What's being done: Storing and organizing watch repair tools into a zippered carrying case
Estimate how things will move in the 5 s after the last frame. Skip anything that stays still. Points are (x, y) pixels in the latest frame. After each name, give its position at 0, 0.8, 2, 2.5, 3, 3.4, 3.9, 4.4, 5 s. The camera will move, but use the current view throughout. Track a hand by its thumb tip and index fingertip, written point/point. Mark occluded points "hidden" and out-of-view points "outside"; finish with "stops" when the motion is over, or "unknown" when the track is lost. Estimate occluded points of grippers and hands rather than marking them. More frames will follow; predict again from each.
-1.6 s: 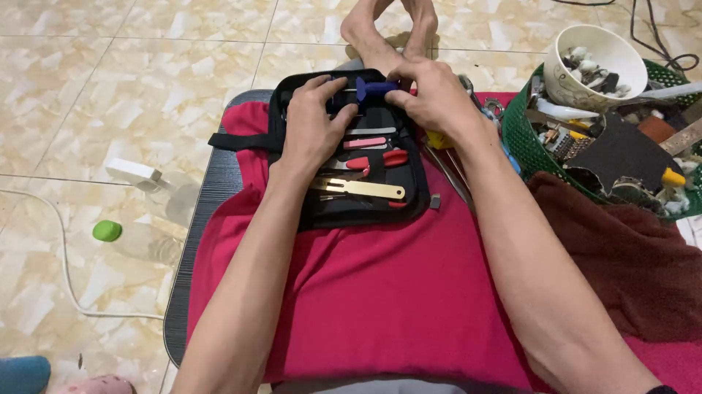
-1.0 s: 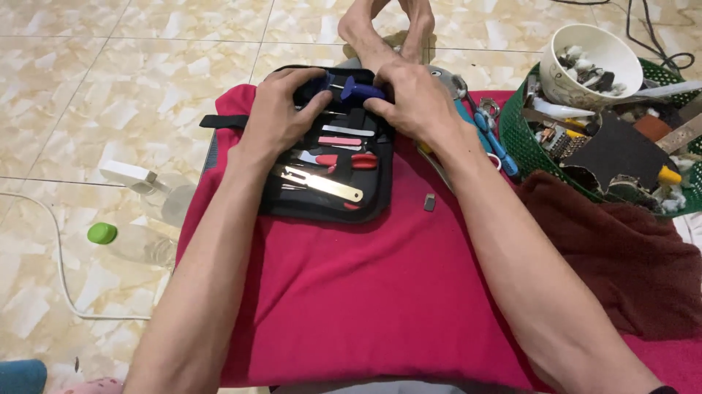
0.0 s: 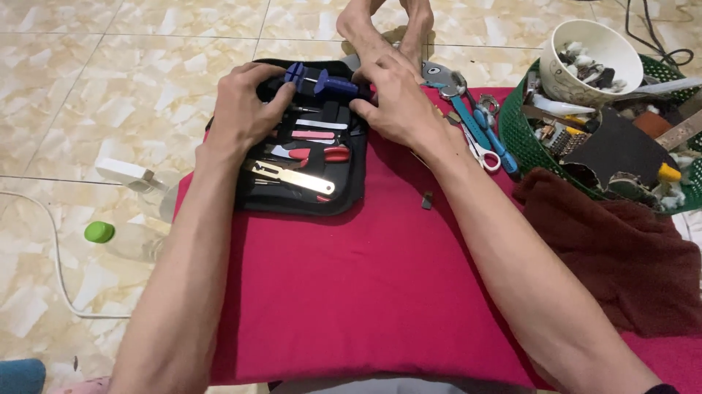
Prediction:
yellow watch band holder block: (435, 125) (435, 125) (435, 125) (435, 125) (435, 125) (435, 125) (426, 128) (416, 131) (422, 125)
left hand: (290, 85)/(285, 71) (302, 97)/(288, 79) (304, 96)/(288, 73) (302, 99)/(286, 62) (295, 105)/(299, 76) (288, 104)/(301, 77) (304, 103)/(304, 73) (303, 105)/(295, 72) (299, 103)/(293, 70)
right hand: (355, 98)/(360, 79) (349, 90)/(360, 82) (352, 91)/(365, 87) (370, 77)/(355, 31) (373, 80)/(356, 72) (372, 74)/(372, 86) (360, 73)/(361, 78) (391, 113)/(391, 116) (412, 123)/(407, 107)

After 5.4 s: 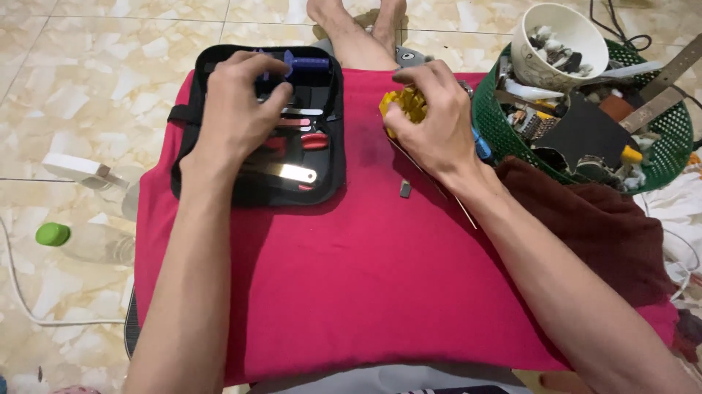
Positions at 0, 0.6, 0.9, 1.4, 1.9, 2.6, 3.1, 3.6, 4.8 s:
yellow watch band holder block: (403, 108) (370, 118) (300, 98) (245, 94) (237, 96) (226, 91) (217, 95) (216, 95) (218, 89)
left hand: (287, 85)/(288, 70) (208, 83)/(221, 66) (218, 80)/(216, 52) (215, 79)/(219, 53) (213, 59)/(219, 62) (202, 48)/(209, 49) (199, 54)/(203, 54) (200, 53)/(208, 49) (187, 49)/(191, 50)
right hand: (396, 102)/(398, 77) (364, 142)/(364, 88) (292, 123)/(295, 66) (244, 117)/(246, 79) (236, 116)/(235, 84) (218, 114)/(226, 90) (216, 101)/(221, 87) (219, 104)/(212, 85) (245, 108)/(221, 83)

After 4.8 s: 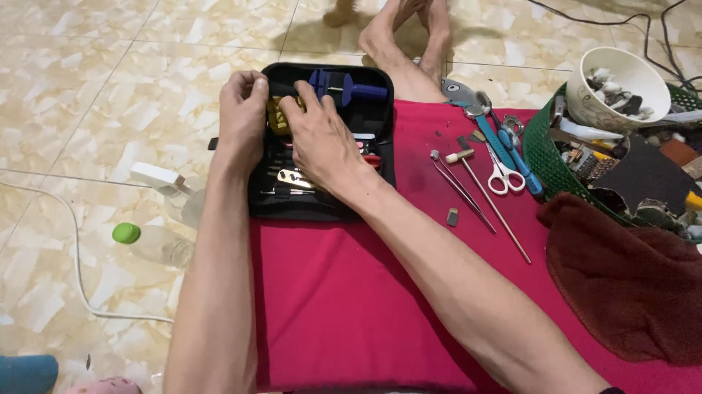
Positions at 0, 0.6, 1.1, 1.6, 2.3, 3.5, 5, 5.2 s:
yellow watch band holder block: (283, 115) (284, 113) (285, 112) (287, 112) (283, 112) (284, 110) (294, 104) (298, 103)
left hand: (263, 79)/(266, 81) (262, 88)/(269, 90) (271, 104)/(271, 91) (291, 128)/(283, 84) (296, 119)/(286, 90) (302, 118)/(283, 83) (309, 108)/(287, 86) (323, 116)/(289, 83)
right hand: (308, 134)/(290, 111) (301, 126)/(292, 110) (293, 119)/(293, 96) (315, 126)/(294, 79) (315, 113)/(288, 77) (307, 96)/(298, 94) (365, 166)/(365, 154) (426, 181)/(436, 170)

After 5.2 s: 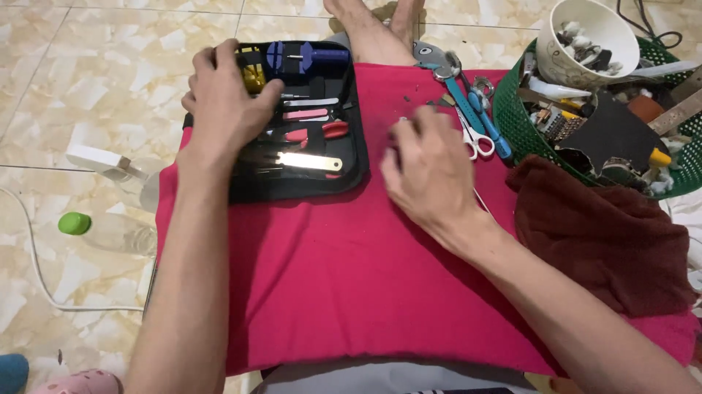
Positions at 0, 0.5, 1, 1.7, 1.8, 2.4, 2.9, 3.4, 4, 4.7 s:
curved metal tweezers: (424, 156) (402, 138) (393, 114) (352, 93) (356, 87) (326, 102) (316, 105) (305, 105) (291, 105) (297, 103)
gray metal spring bar tool: (290, 96) (290, 96) (290, 96) (281, 75) (288, 97) (295, 123) (295, 123) (291, 124) (284, 125) (277, 119)
left hand: (278, 83)/(237, 47) (380, 138)/(382, 106) (305, 103)/(311, 92) (279, 95)/(291, 83) (303, 113)/(314, 99) (248, 113)/(260, 103) (246, 111)/(258, 103) (245, 112)/(253, 103) (233, 120)/(238, 116) (229, 128)/(237, 106)
right hand: (392, 149)/(401, 137) (409, 145)/(406, 136) (405, 123)/(388, 107) (370, 104)/(358, 90) (372, 102)/(364, 85) (349, 107)/(335, 101) (341, 103)/(329, 110) (329, 103)/(316, 115) (333, 101)/(303, 98) (333, 97)/(319, 93)

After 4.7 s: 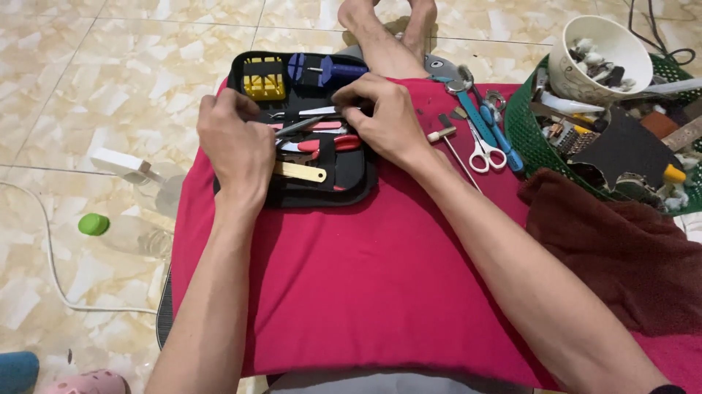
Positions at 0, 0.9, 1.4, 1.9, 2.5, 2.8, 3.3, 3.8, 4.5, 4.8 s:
gray metal spring bar tool: (294, 127) (274, 121) (292, 111) (313, 100) hidden hidden hidden (308, 118) stops
small watchmaker's hammer: (462, 164) (462, 164) (462, 164) (462, 164) (435, 139) (401, 114) (336, 118) (297, 97) (286, 106) (289, 107)
left hand: (245, 134)/(254, 114) (233, 116)/(238, 104) (246, 98)/(259, 83) (296, 107)/(307, 99) (291, 116)/(303, 117) (299, 113)/(308, 114) (304, 94)/(312, 100) (287, 109)/(299, 96) (275, 109)/(292, 103) (287, 105)/(298, 98)
right hand: (348, 107)/(334, 103) (340, 115)/(330, 99) (324, 114)/(324, 115) (363, 95)/(363, 87) (453, 166)/(451, 145) (412, 115)/(402, 106) (331, 113)/(325, 104) (327, 110)/(314, 110) (341, 95)/(315, 97) (337, 93)/(327, 97)

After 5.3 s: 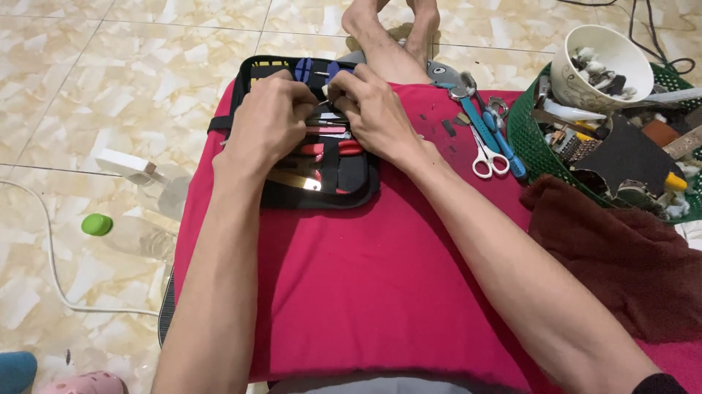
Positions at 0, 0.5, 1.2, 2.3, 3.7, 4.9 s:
small watchmaker's hammer: (309, 106) (307, 112) (294, 112) (292, 107) (318, 104) (319, 109)
left hand: (304, 106)/(316, 109) (307, 107)/(318, 105) (317, 100)/(330, 105) (306, 111)/(328, 108) (323, 94)/(328, 92) (247, 108)/(232, 101)
right hand: (341, 98)/(332, 95) (347, 100)/(333, 90) (338, 98)/(331, 94) (337, 91)/(333, 91) (362, 105)/(361, 102) (396, 157)/(396, 145)

